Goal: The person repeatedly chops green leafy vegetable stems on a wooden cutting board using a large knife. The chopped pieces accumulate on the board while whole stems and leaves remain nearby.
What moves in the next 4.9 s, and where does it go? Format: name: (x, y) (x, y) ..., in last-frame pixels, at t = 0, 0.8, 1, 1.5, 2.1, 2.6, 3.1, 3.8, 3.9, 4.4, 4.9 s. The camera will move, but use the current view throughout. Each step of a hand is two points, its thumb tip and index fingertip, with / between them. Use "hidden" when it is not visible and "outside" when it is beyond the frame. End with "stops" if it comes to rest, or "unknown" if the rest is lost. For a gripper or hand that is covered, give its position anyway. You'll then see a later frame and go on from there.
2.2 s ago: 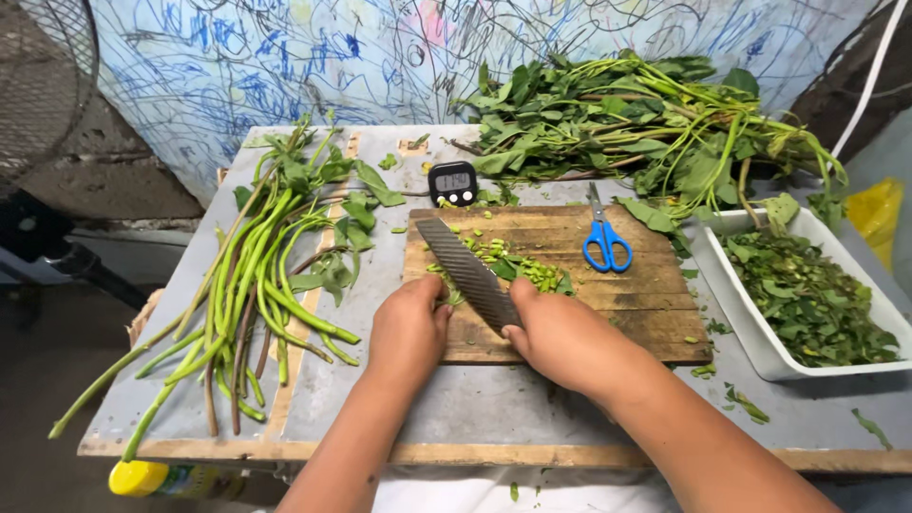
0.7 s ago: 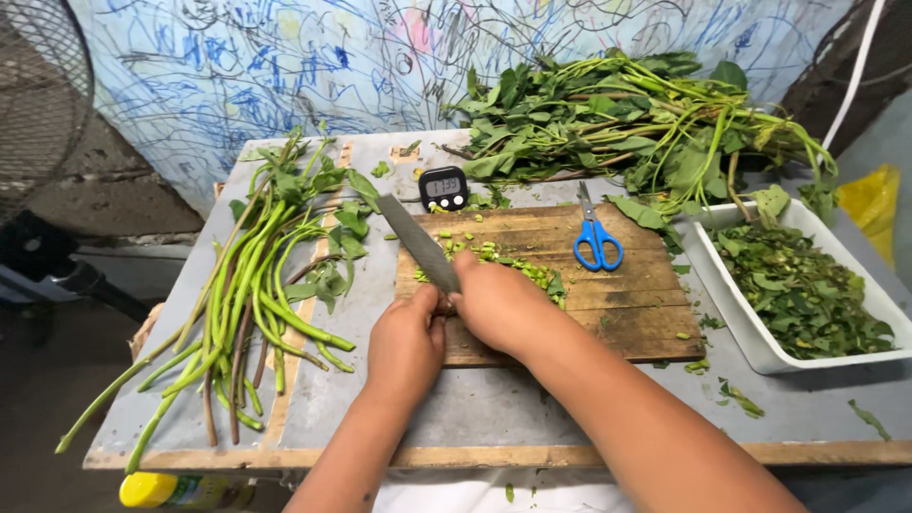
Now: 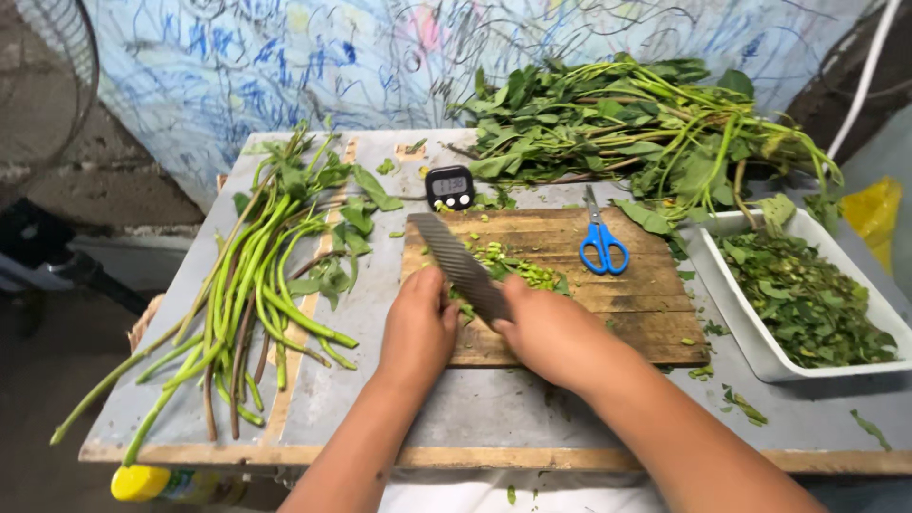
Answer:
large kitchen knife: (465, 274) (480, 259) (436, 300) (507, 290) (470, 266) (459, 261) (440, 254) (487, 288) (460, 261) (476, 283) (481, 287)
thick curved leafy stem: (281, 305) (337, 335) (350, 330) (328, 308) (330, 312) (331, 311) (330, 312) (330, 306) (330, 301) stops
left hand: (451, 305)/(440, 289) (313, 323)/(333, 316) (328, 326)/(340, 317) (457, 323)/(452, 316) (456, 315)/(452, 314) stops
right hand: (499, 325)/(517, 306) (511, 317)/(531, 295) (477, 346)/(493, 306) (540, 352)/(564, 328) (505, 324)/(527, 302) (495, 315)/(514, 293) (474, 306)/(494, 286) (529, 343)/(547, 320) (499, 318)/(517, 297) (521, 333)/(537, 312) (527, 342)/(544, 319)

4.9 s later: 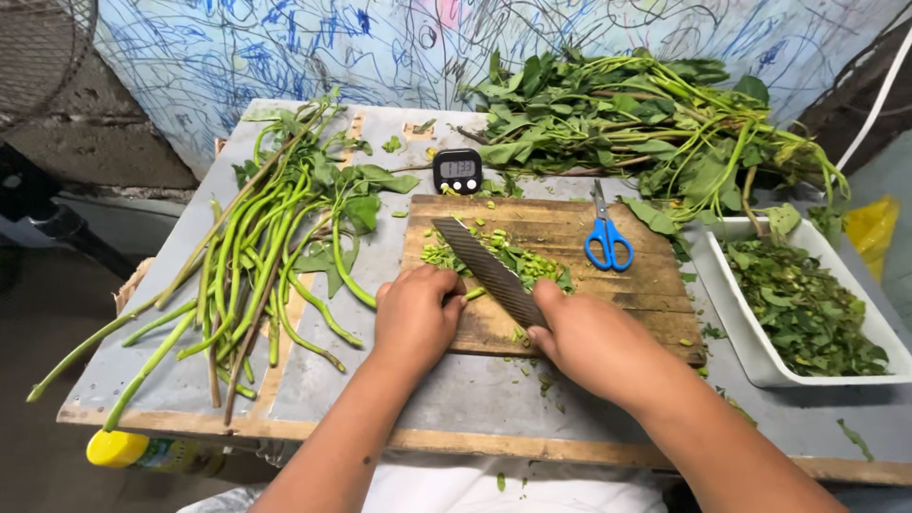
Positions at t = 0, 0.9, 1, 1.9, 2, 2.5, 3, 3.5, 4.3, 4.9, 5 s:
large kitchen knife: (492, 275) (462, 249) (489, 277) (438, 227) (467, 251) (452, 244) (435, 228) (431, 223) (485, 279) (476, 270) (444, 235)
thick curved leafy stem: (345, 275) (340, 275) (343, 282) (347, 268) (348, 271) (352, 272) (349, 271) (351, 266) (360, 267) stops
right hand: (535, 333)/(553, 310) (498, 304)/(516, 283) (525, 330)/(543, 305) (469, 282)/(487, 263) (500, 305)/(517, 283) (487, 298)/(503, 277) (472, 284)/(487, 264) (464, 277)/(479, 255) (524, 326)/(538, 304) (520, 324)/(534, 299) (482, 289)/(495, 268)

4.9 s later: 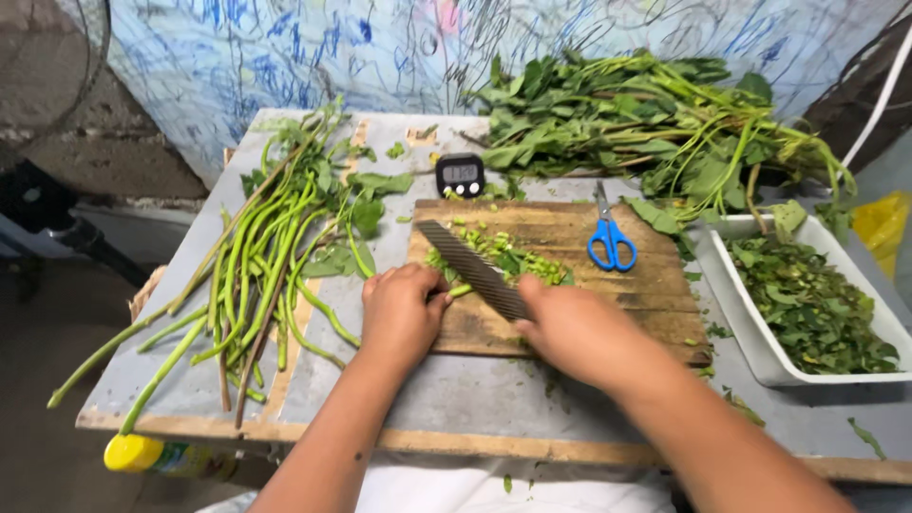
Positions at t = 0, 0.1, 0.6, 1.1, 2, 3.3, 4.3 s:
large kitchen knife: (475, 272) (443, 238) (455, 258) (467, 270) (470, 254) (451, 246) (469, 264)
thick curved leafy stem: (359, 264) (360, 263) (359, 270) (362, 269) (369, 262) (368, 262) (381, 264)
right hand: (519, 325)/(533, 301) (481, 291)/(494, 270) (493, 309)/(510, 290) (506, 320)/(520, 296) (506, 308)/(522, 285) (490, 302)/(506, 283) (509, 318)/(525, 297)

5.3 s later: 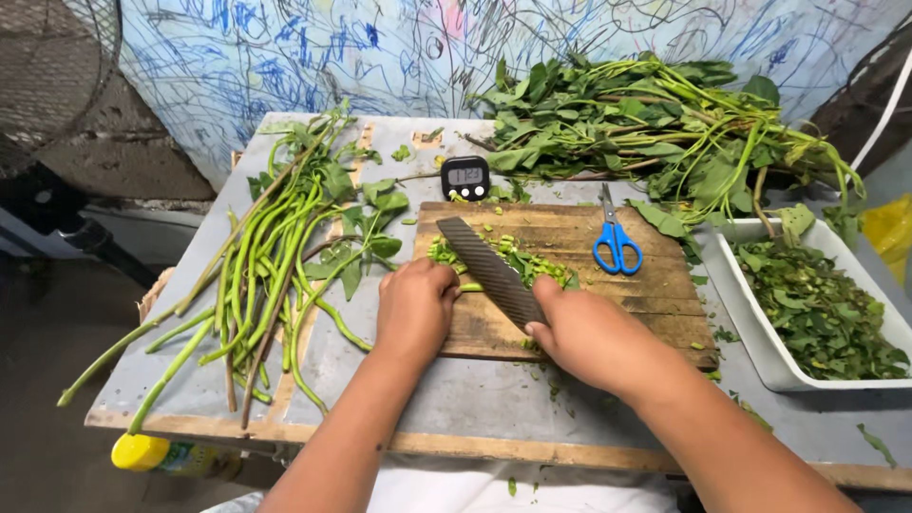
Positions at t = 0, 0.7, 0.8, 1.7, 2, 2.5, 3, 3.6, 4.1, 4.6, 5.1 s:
large kitchen knife: (493, 275) (453, 225) (448, 215) (474, 257) (469, 246) (467, 251) (461, 236) (481, 256) (478, 253) (471, 242) (454, 236)
thick curved leafy stem: (388, 265) (389, 257) (389, 254) (392, 262) (388, 259) (393, 261) (397, 258) (403, 262) (405, 259) stops
right hand: (527, 328)/(544, 305) (480, 280)/(498, 263) (473, 268)/(491, 249) (510, 313)/(527, 293) (503, 300)/(521, 278) (502, 304)/(521, 280) (490, 291)/(509, 269) (515, 313)/(533, 291) (516, 308)/(534, 286) (503, 298)/(522, 281) (489, 295)/(505, 271)

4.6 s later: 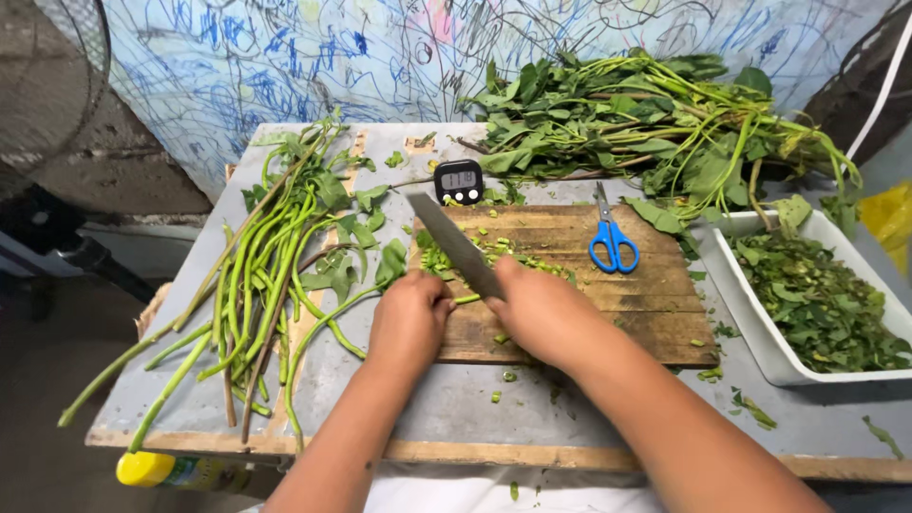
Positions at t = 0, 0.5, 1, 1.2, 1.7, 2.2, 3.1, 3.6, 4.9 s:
large kitchen knife: (459, 249) (441, 243) (447, 237) (476, 271) (483, 272) (477, 271) (467, 250) (436, 229) (447, 235)
thick curved leafy stem: (396, 265) (396, 264) (398, 260) (400, 266) (419, 256) (427, 256) (425, 253) (430, 261) (466, 295)
right hand: (492, 304)/(511, 286) (478, 301)/(494, 277) (478, 293)/(494, 268) (517, 325)/(532, 300) (523, 326)/(540, 305) (520, 324)/(536, 304) (500, 304)/(519, 283) (471, 284)/(487, 265) (483, 291)/(501, 268)

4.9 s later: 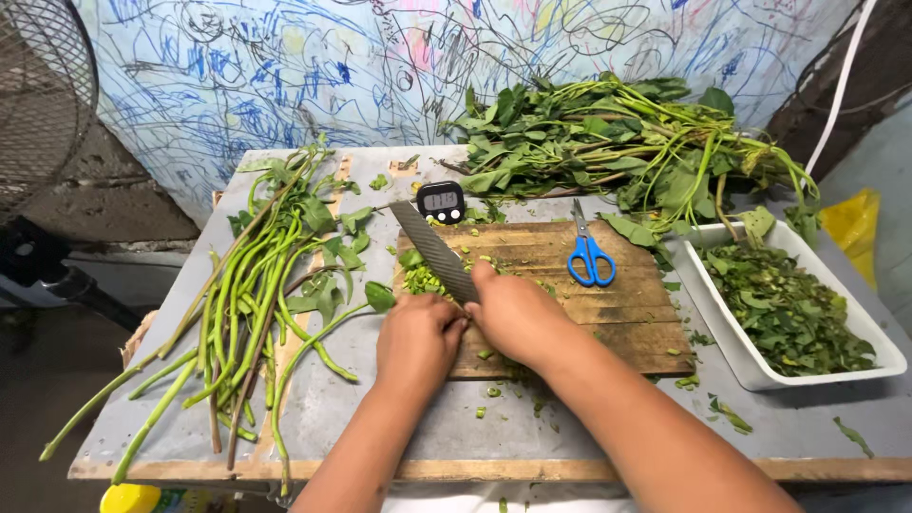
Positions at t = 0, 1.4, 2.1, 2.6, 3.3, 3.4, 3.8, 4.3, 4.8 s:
large kitchen knife: (436, 255) (477, 289) (479, 261) (511, 292) (497, 308) (499, 307) (448, 269) (432, 266) (448, 284)
thin leafy stem with brown end: (295, 358) (295, 358) (295, 358) (291, 370) (323, 342) (328, 340) (340, 336) stops
left hand: (461, 322)/(455, 323) (460, 323)/(461, 317) (325, 401)/(347, 369) (252, 485)/(286, 443) (453, 355)/(452, 350) (458, 349)/(458, 343) stops
right hand: (473, 309)/(490, 286) (515, 343)/(534, 319) (516, 319)/(535, 296) (546, 343)/(559, 320) (532, 366)/(553, 343) (536, 367)/(559, 346) (482, 320)/(502, 303) (468, 321)/(488, 300) (490, 335)/(509, 314)

